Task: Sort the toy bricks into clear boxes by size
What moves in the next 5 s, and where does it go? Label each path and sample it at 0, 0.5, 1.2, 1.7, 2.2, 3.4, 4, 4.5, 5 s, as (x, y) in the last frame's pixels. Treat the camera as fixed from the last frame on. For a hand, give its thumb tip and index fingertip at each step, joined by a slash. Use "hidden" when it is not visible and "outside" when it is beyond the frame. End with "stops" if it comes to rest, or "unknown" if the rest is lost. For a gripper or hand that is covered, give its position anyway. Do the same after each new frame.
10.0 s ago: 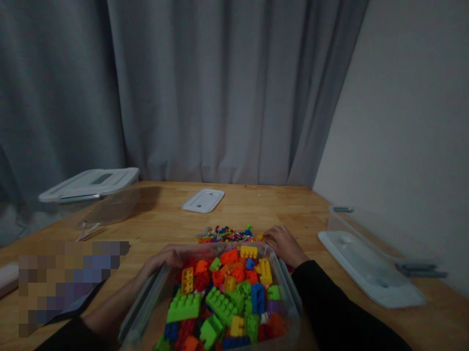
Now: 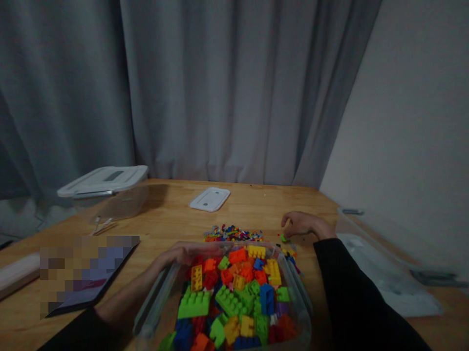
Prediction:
white lid with gray handle: (210, 199) (210, 199) (210, 199) (210, 199) (210, 199) hidden (206, 207) (219, 190) (230, 239)
lime green toy brick: (284, 238) (263, 236) (232, 292) (218, 304) (205, 321) stops
left hand: (191, 260)/(210, 243) (194, 258)/(212, 254) (194, 261)/(215, 253) (194, 259)/(211, 252) (196, 257)/(215, 250) unknown
right hand: (288, 238)/(284, 227) (269, 236)/(261, 224) (236, 309)/(222, 284) (227, 320)/(209, 293) (249, 219)/(247, 216) (292, 223)/(290, 223) (291, 223)/(290, 224) (286, 202)/(285, 199) (293, 220)/(290, 240)

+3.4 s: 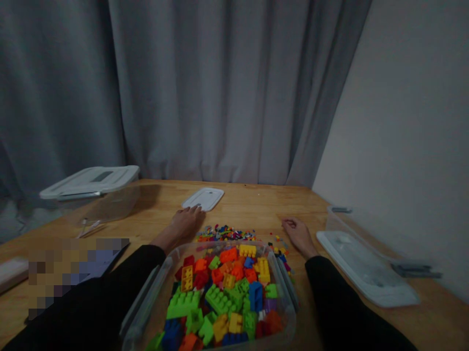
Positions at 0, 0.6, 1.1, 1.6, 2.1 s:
white lid with gray handle: hidden (198, 208) (210, 191) (217, 239) (219, 276)
right hand: (284, 222)/(283, 222) (283, 223)/(282, 223) (277, 202)/(277, 198) (280, 219)/(278, 239) (276, 256)/(281, 286)

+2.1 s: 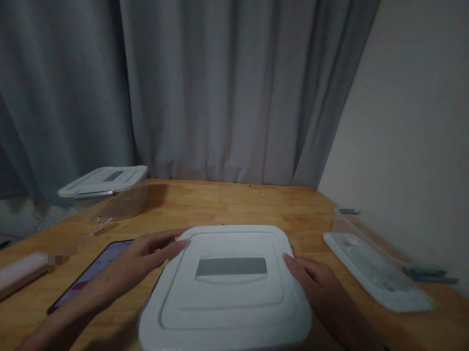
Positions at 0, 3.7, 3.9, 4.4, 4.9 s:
clear box of large toy bricks: hidden (159, 275) (166, 260) (177, 227) (187, 208)
white lid with gray handle: (229, 274) (160, 234) (166, 224) (178, 201) (187, 189)
right hand: (285, 256)/(289, 286) (186, 341)/(173, 329) (201, 334)/(186, 331) (194, 340)/(185, 343) (252, 281)/(241, 269)

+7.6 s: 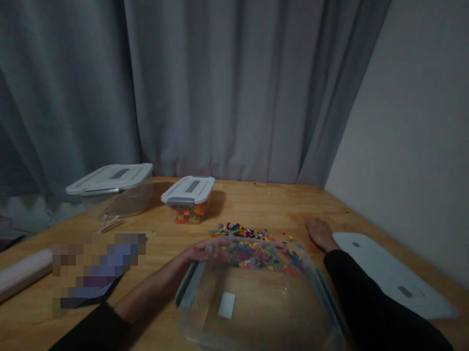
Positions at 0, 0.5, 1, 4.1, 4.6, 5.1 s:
empty clear box with gray latches: (258, 297) (258, 299) (258, 301) hidden hidden (260, 311)
pile of small colorful bricks: (253, 247) (252, 249) (248, 246) (243, 244) stops

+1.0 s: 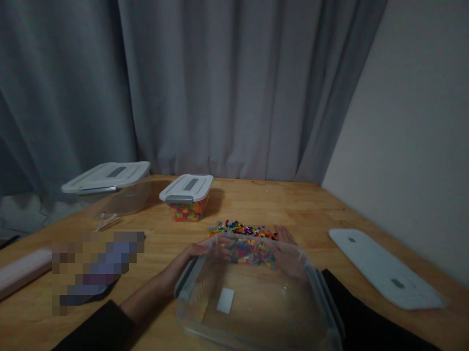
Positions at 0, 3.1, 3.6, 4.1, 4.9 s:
empty clear box with gray latches: (256, 293) hidden hidden (259, 303) (259, 303)
left hand: (210, 248)/(226, 249) (209, 231)/(211, 232) (209, 234)/(211, 235) (212, 226)/(212, 228) (216, 231)/(216, 235)

